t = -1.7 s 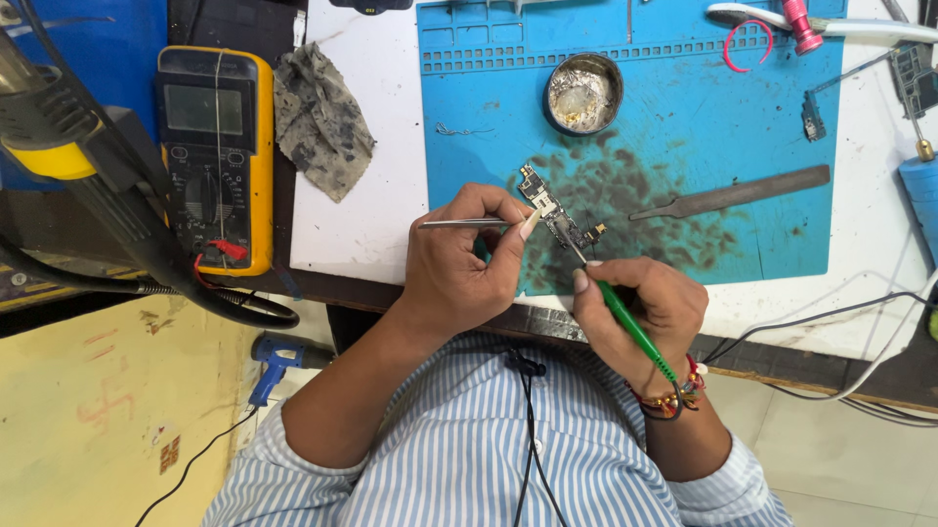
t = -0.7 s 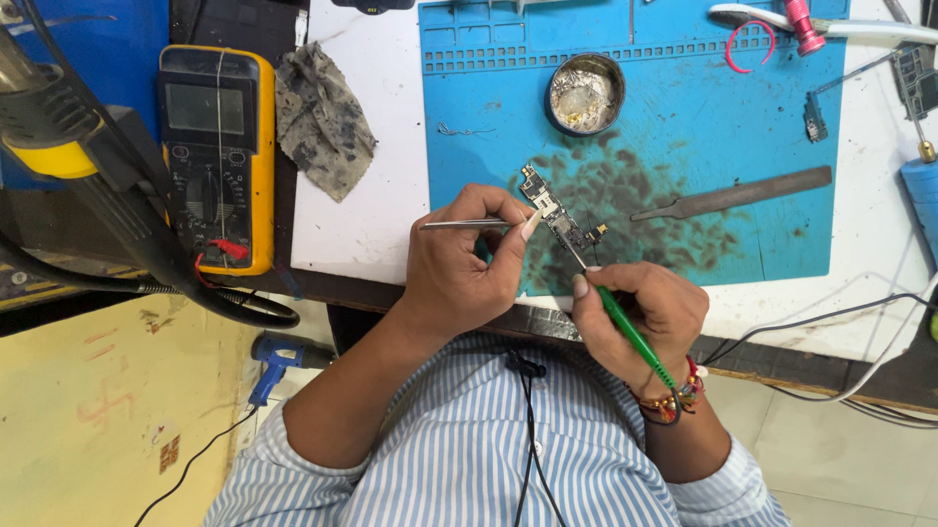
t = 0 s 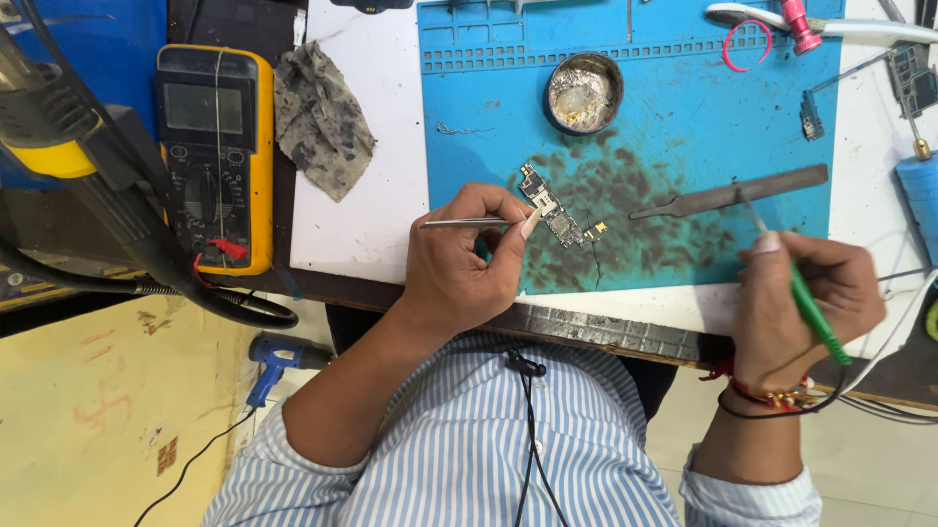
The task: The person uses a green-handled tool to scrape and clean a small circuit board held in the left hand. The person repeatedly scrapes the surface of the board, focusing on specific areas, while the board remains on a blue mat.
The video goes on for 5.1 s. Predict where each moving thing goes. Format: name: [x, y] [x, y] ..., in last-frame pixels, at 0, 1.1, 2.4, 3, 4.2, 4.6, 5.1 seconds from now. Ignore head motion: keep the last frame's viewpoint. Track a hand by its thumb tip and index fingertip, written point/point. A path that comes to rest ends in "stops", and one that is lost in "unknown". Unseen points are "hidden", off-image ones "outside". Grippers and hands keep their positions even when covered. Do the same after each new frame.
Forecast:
green-handled soldering iron: [797, 287] [659, 312] [629, 304] stops
right hand: [765, 244]/[772, 250] [621, 274]/[637, 271] [594, 265]/[609, 263] stops

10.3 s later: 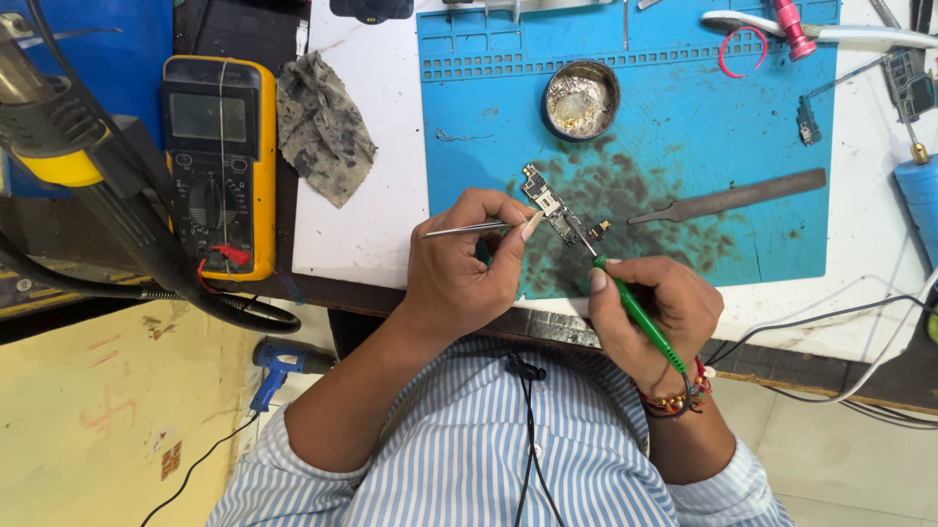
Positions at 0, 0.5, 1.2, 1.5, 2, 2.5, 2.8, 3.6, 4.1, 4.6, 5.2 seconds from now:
green-handled soldering iron: [630, 303] [625, 307] [623, 312] [627, 309] [629, 308] [591, 323] [499, 365] [637, 329] [709, 316] [717, 336] [641, 338]
small circuit board: [557, 214] [558, 213] [557, 214] [558, 214] [559, 214] [508, 249] [386, 371] [454, 295] [481, 264] [534, 245] [566, 238]
silver metal tweezers: [466, 228] [467, 228] [466, 227] [467, 227] [469, 227] [423, 271] [299, 415] [370, 324] [391, 294] [441, 264] [469, 250]
left hand: [526, 223]/[513, 215] [525, 223]/[513, 216] [526, 223]/[511, 216] [525, 224]/[513, 217] [528, 222]/[515, 217] [475, 266]/[468, 260] [357, 393]/[347, 387] [422, 312]/[414, 307] [448, 280]/[436, 276] [502, 253]/[487, 246] [528, 249]/[516, 238]
right hand: [597, 273]/[613, 271] [598, 273]/[611, 272] [597, 275]/[610, 273] [599, 275]/[612, 274] [601, 272]/[613, 271] [562, 293]/[570, 289] [473, 346]/[480, 342] [608, 302]/[617, 292] [670, 277]/[677, 271] [678, 297]/[689, 288] [606, 300]/[621, 298]

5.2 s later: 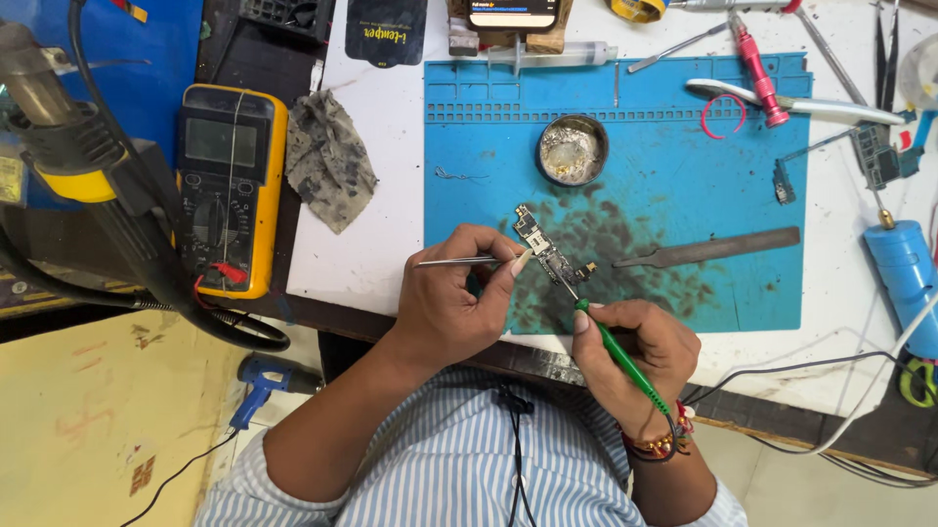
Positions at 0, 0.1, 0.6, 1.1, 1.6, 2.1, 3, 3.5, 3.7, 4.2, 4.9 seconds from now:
green-handled soldering iron: [616, 350] [617, 349] [617, 347] [617, 345] [617, 346] [629, 327] [620, 341] stops
right hand: [584, 314]/[598, 312] [585, 314]/[598, 312] [585, 312]/[599, 311] [584, 311]/[598, 310] [587, 310]/[598, 310] [600, 302]/[613, 290] [589, 308]/[599, 305] stops

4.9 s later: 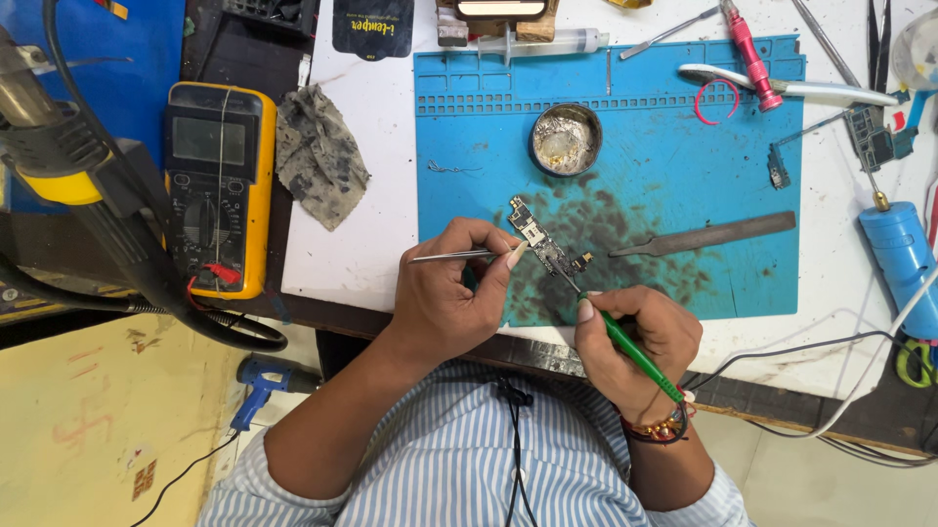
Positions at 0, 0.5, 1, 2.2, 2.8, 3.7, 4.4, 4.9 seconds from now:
green-handled soldering iron: [620, 335] [619, 334] [620, 332] [614, 331] [613, 333] [618, 337] [599, 314] [582, 306]
small circuit board: [544, 243] [545, 243] [544, 243] [544, 243] [547, 243] [548, 245] [545, 245] [568, 233]
silver metal tweezers: [451, 255] [453, 256] [453, 256] [452, 254] [455, 254] [456, 255] [423, 271] [448, 264]
left hand: [511, 253]/[498, 245] [511, 254]/[498, 244] [511, 254]/[498, 244] [512, 253]/[500, 246] [513, 254]/[500, 245] [514, 255]/[502, 245] [488, 270]/[468, 253] [503, 266]/[490, 250]
right hand: [590, 302]/[598, 300] [590, 302]/[601, 299] [591, 298]/[601, 298] [585, 297]/[596, 294] [587, 300]/[597, 296] [590, 300]/[599, 299] [568, 293]/[582, 260] [558, 292]/[577, 267]

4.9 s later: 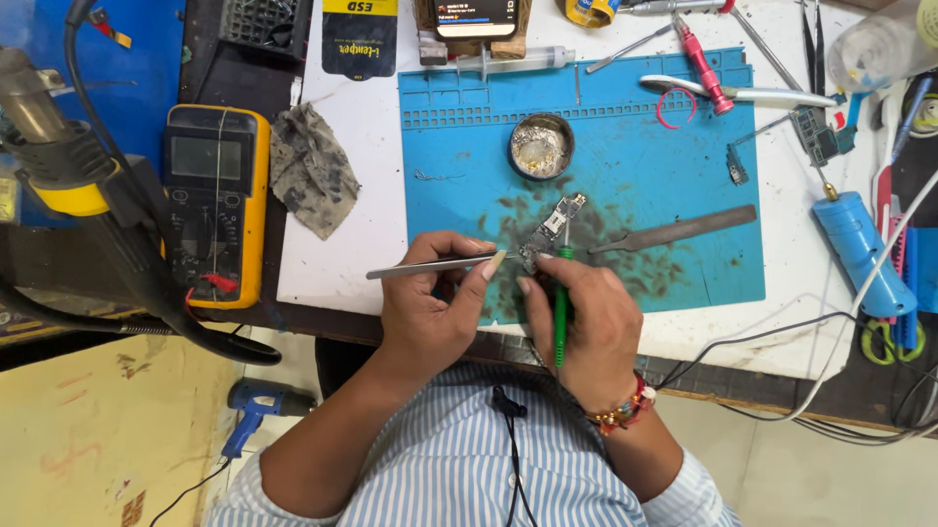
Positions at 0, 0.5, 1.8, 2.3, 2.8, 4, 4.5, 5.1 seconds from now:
green-handled soldering iron: [561, 300] [617, 309] [609, 311] [614, 308] [612, 309] stops
silver metal tweezers: [435, 265] [462, 284] stops
left hand: [487, 265]/[474, 250] [506, 272]/[495, 263] stops
right hand: [539, 289]/[555, 263] [587, 285]/[596, 273] [577, 284]/[585, 277] [579, 283]/[587, 275] [579, 283]/[588, 276] [579, 284]/[587, 280] stops

